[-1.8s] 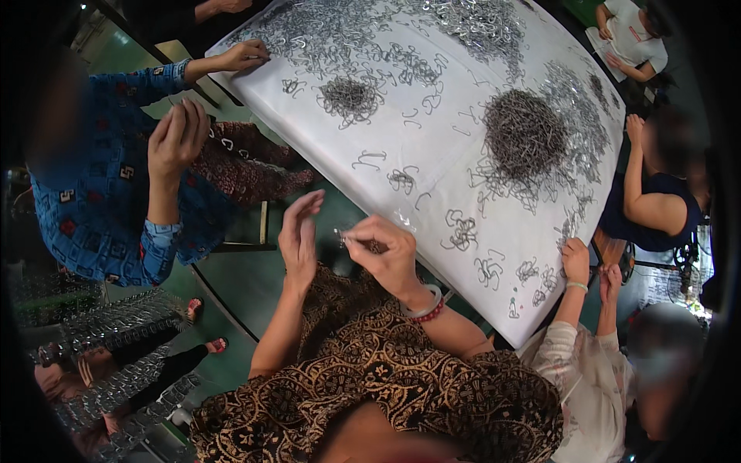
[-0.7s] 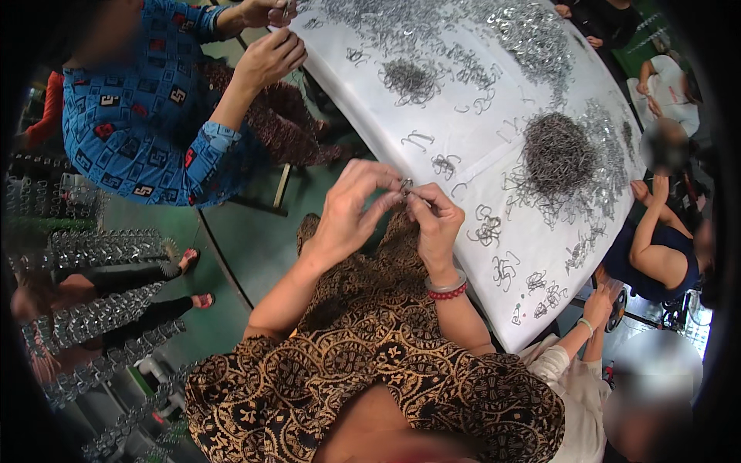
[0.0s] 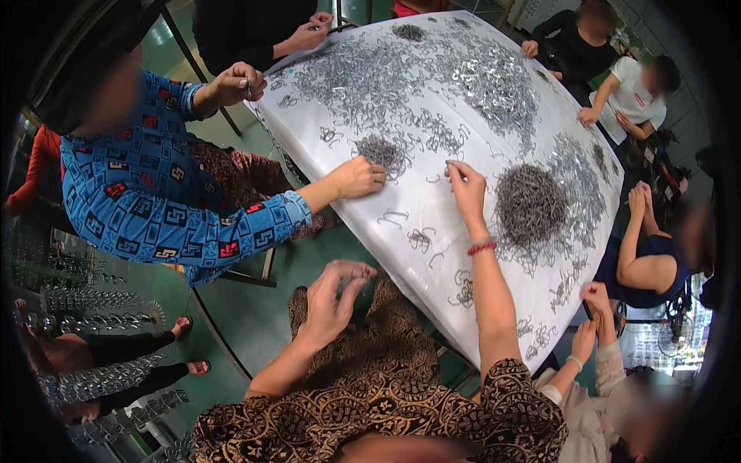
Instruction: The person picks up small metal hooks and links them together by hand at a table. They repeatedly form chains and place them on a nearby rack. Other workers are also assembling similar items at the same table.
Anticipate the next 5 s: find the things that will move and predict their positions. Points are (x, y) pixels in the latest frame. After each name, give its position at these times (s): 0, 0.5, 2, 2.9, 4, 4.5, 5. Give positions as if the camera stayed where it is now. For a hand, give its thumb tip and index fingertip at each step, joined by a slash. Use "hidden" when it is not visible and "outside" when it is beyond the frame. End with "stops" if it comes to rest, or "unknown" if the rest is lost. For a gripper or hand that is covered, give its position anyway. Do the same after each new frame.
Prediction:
chain of metal hooks: (373, 274) (365, 277) (357, 299) (370, 264) (359, 275) (367, 269) (373, 266)
left hand: (359, 276)/(358, 274) (360, 283)/(358, 277) (425, 183)/(426, 178) (359, 269)/(358, 262) (352, 277)/(351, 273) (360, 281)/(358, 274) (365, 282)/(365, 273)
right hand: (450, 167)/(448, 162) (448, 147)/(446, 143) (366, 309)/(360, 296) (376, 266)/(375, 258) (445, 157)/(445, 151) (374, 275)/(379, 260) (377, 271)/(380, 267)

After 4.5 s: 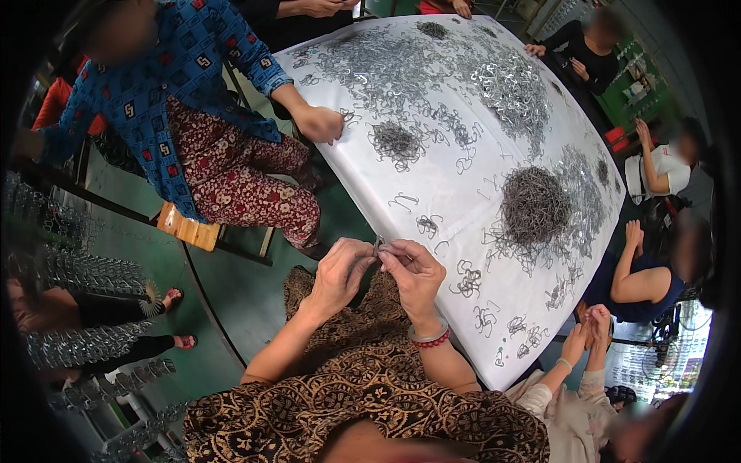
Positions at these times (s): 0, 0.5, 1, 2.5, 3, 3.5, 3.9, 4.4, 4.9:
chain of metal hooks: (377, 248) (382, 246) (370, 260) (378, 260) (385, 260) (384, 249) (379, 263) (371, 267) (377, 263)
flat silver hook: hidden hidden hidden hidden hidden (456, 133) (447, 171) (462, 163) (460, 178)
left hand: (368, 259)/(368, 252) (372, 262)/(374, 252) (392, 163)/(395, 161) (368, 260)/(373, 255) (371, 253)/(371, 251) (376, 251)/(377, 246) (369, 269)/(371, 264) (364, 271)/(363, 266) (369, 265)/(370, 260)
right hand: (384, 254)/(390, 239) (386, 251)/(391, 247) (375, 268)/(380, 264) (384, 269)/(386, 265) (445, 210)/(443, 200) (455, 137)/(456, 136) (450, 161)/(451, 154) (461, 163)/(465, 140) (458, 184)/(465, 166)

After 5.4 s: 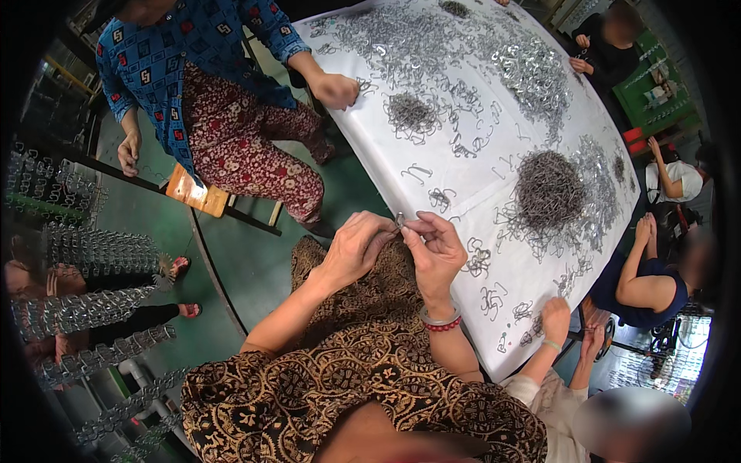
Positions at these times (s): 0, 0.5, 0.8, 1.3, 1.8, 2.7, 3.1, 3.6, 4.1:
chain of metal hooks: (399, 223) (385, 243) (390, 246) (384, 243) (375, 246) (396, 206) (399, 179) (350, 191) (347, 203)
left hand: (388, 238)/(389, 227) (440, 158)/(435, 150) (442, 149)/(433, 144) (408, 147)/(402, 145) (408, 141)/(400, 136) (384, 205)/(383, 197) (400, 162)/(399, 158) (342, 173)/(344, 165) (346, 193)/(345, 188)
right hand: (406, 229)/(419, 211) (392, 249)/(399, 242) (398, 254)/(407, 246) (392, 248)/(401, 245) (385, 253)/(391, 250) (400, 207)/(406, 202) (407, 183)/(410, 179) (506, 156)/(507, 141) (474, 160)/(474, 156)

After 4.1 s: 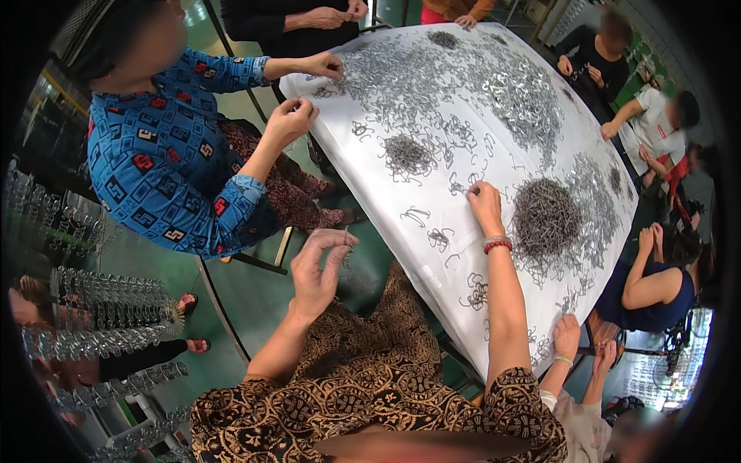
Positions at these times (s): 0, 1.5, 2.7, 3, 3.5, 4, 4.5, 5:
chain of metal hooks: (347, 255) (380, 280) (366, 305) (369, 303) (363, 295) (360, 300) (363, 297) (375, 286)
left hand: (345, 245)/(344, 241) (383, 231)/(387, 224) (407, 181)/(396, 177) (390, 165)/(389, 160) (440, 174)/(448, 175) (462, 199)/(473, 183) (491, 232)/(498, 230) (504, 223)/(509, 217)
right hand: (471, 194)/(471, 190) (387, 279)/(385, 270) (371, 307)/(369, 301) (374, 305)/(374, 300) (367, 300)/(367, 293) (365, 306)/(366, 300) (364, 306)/(368, 300) (381, 287)/(383, 279)

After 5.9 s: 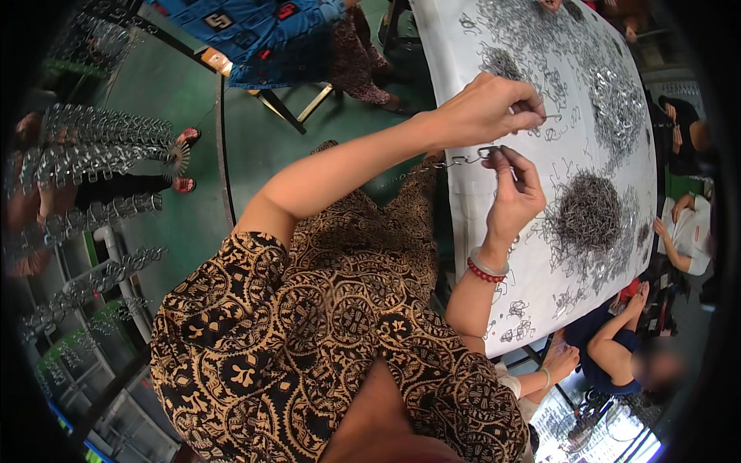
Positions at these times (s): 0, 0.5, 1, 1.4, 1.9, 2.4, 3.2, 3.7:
chain of metal hooks: (454, 162) (516, 125) (428, 117) (428, 106) (381, 101) (133, 96) (88, 280) hidden
thin wire hook: (551, 117) (529, 113) (495, 16) (439, 64) hidden hidden hidden hidden
left hand: (534, 124)/(530, 117) (518, 114)/(519, 102) (483, 24)/(479, 14) (431, 74)/(434, 67) (388, 54)/(391, 45) (83, 63)/(87, 49) unknown
right hand: (497, 154)/(499, 146) (521, 119)/(529, 109) (599, 119)/(603, 104) (597, 131)/(599, 115) (465, 81)/(461, 65) (459, 108)/(454, 101) (459, 113)/(455, 108) (460, 113)/(454, 110)

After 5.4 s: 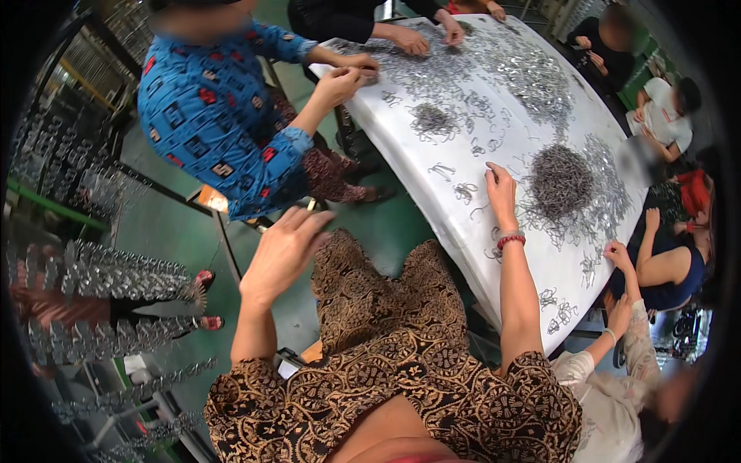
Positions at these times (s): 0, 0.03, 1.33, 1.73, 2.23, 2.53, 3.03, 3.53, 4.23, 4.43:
short chain of metal hooks: hidden hidden hidden (445, 221) (399, 217) (390, 232) (410, 212) (421, 216) (413, 220) (412, 216)
flat silver hook: hidden hidden hidden hidden (487, 185) (481, 185) (431, 207) (428, 200) hidden hidden
left hand: (327, 239)/(331, 217) (319, 241)/(321, 220) (374, 237)/(376, 224) (432, 223)/(438, 222) (395, 211)/(400, 213) (387, 225)/(390, 222) (407, 215)/(404, 211) (417, 206)/(415, 202) (404, 224)/(402, 219) (401, 222)/(400, 217)
right hand: (483, 175)/(482, 162) (489, 171)/(487, 158) (464, 197)/(465, 176) (439, 226)/(440, 210) (490, 194)/(491, 195) (488, 190)/(490, 189) (437, 207)/(435, 198) (428, 216)/(433, 190) (483, 153)/(482, 151) (483, 153)/(483, 150)

